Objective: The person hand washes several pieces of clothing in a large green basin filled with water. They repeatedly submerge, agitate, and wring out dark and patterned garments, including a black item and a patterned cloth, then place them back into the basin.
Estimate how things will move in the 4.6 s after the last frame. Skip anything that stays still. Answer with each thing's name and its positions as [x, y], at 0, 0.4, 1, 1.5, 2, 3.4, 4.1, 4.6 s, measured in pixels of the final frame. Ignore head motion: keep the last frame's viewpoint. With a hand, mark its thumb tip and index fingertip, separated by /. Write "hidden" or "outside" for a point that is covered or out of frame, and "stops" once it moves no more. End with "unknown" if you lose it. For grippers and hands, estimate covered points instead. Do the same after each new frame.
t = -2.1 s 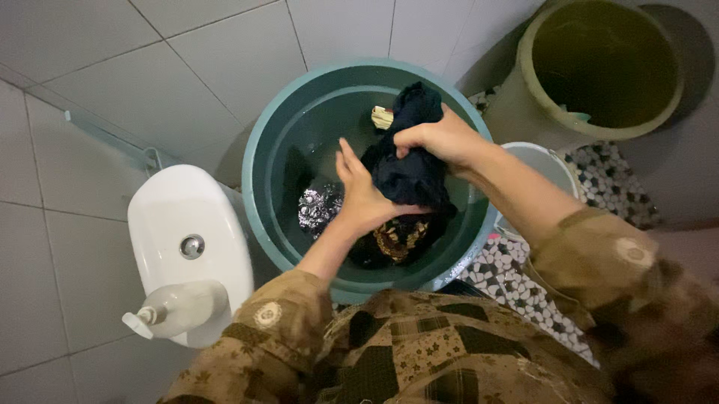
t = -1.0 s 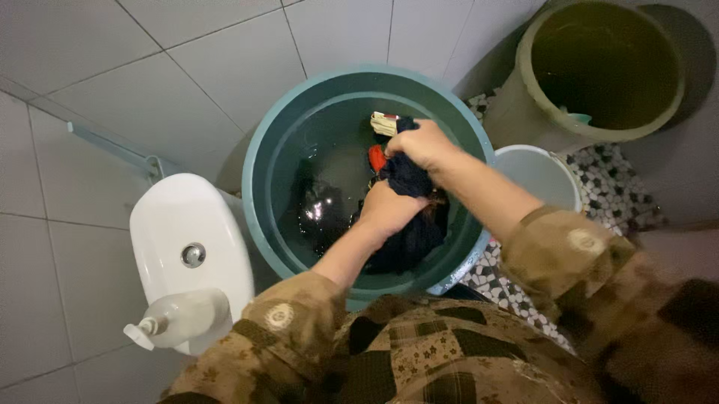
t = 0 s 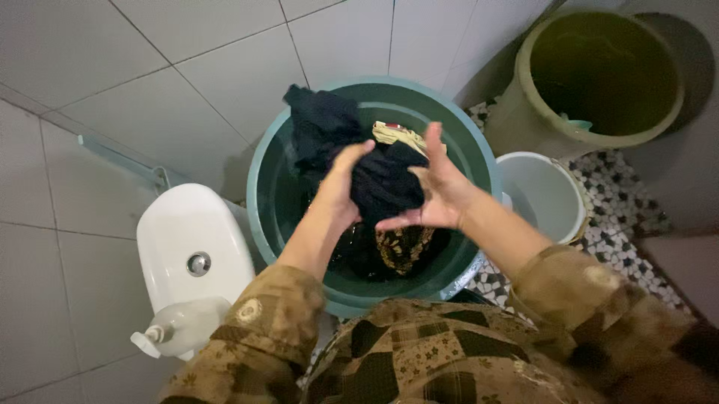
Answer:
navy blue garment: [357, 159] [336, 146] [379, 163] [386, 238] stops
small black garment: [312, 217] [312, 217] [312, 217] [312, 217] [324, 166] [300, 183] [185, 308] [285, 265]
left hand: [366, 148]/[380, 148] [367, 143]/[375, 142] [390, 157]/[395, 164] [347, 224]/[341, 224] [330, 230]/[303, 225] [328, 194]/[328, 184] [318, 203]/[340, 202] [261, 211]/[262, 201]
right hand: [420, 140]/[374, 174] [385, 189]/[384, 168] [395, 209]/[404, 197] [432, 241]/[455, 197] [391, 262]/[402, 244] [401, 187]/[398, 190] [355, 229]/[361, 222] [445, 165]/[440, 164]

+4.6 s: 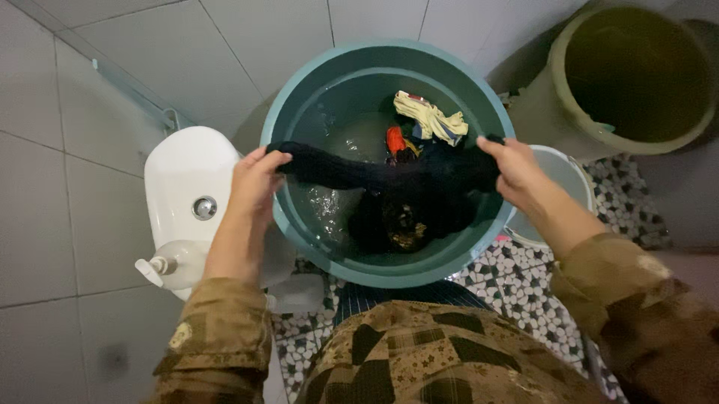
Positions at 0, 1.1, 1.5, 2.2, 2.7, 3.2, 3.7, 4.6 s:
small black garment: [384, 176] [371, 147] [342, 146] [340, 143] [361, 136] [378, 170] [409, 158] [351, 139]
left hand: [287, 156]/[288, 147] [367, 103]/[372, 99] [309, 73]/[326, 73] [235, 98]/[252, 87] [267, 96]/[282, 88] [361, 143]/[367, 123] [308, 200]/[306, 201] [299, 135]/[303, 134]
right hand: [479, 141]/[473, 140] [379, 186]/[381, 164] [359, 138]/[349, 150] [423, 137]/[425, 138] [439, 115]/[440, 125] [381, 125]/[387, 144] [522, 69]/[507, 81] [399, 123]/[411, 118]

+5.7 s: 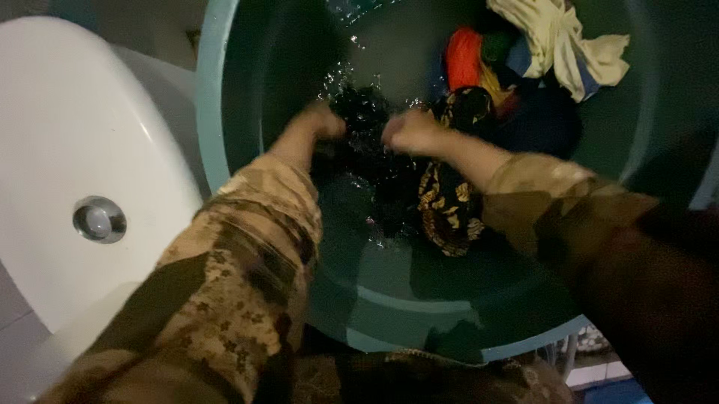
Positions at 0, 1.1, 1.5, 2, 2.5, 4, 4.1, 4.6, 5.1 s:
small black garment: [364, 135] [387, 138] [384, 165] [432, 233] [475, 383] [619, 318] [608, 324] [677, 370] outside
left hand: [346, 127]/[339, 121] [375, 162]/[367, 119] [387, 223]/[380, 200] [375, 268]/[378, 238] [405, 351]/[371, 311] [465, 290]/[459, 261] [510, 316]/[515, 275] [625, 399]/[654, 323] [526, 300]/[563, 323]
right hand: [392, 143]/[387, 140] [404, 157]/[413, 113] [412, 223]/[395, 209] [505, 270]/[510, 250] [612, 355]/[631, 318] outside outside outside outside

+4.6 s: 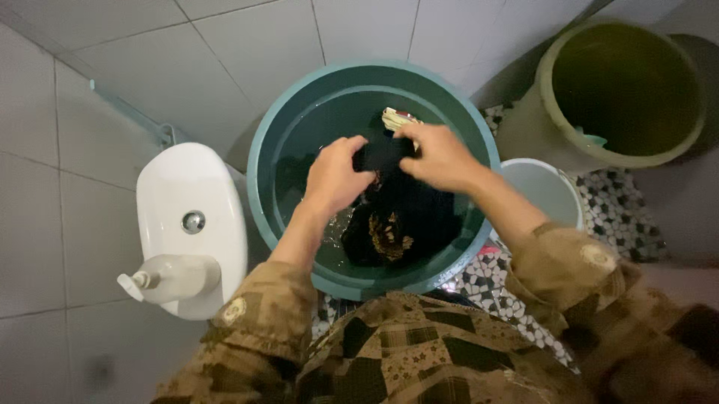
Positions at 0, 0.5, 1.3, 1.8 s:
small black garment: [384, 163] [370, 153] [368, 188] [378, 198]
left hand: [371, 175]/[366, 146] [328, 144]/[368, 174] [377, 157]/[389, 161] [388, 159]/[383, 172]
right hand: [402, 165]/[395, 138] [377, 147]/[377, 124] [362, 161]/[371, 174] [424, 132]/[376, 170]

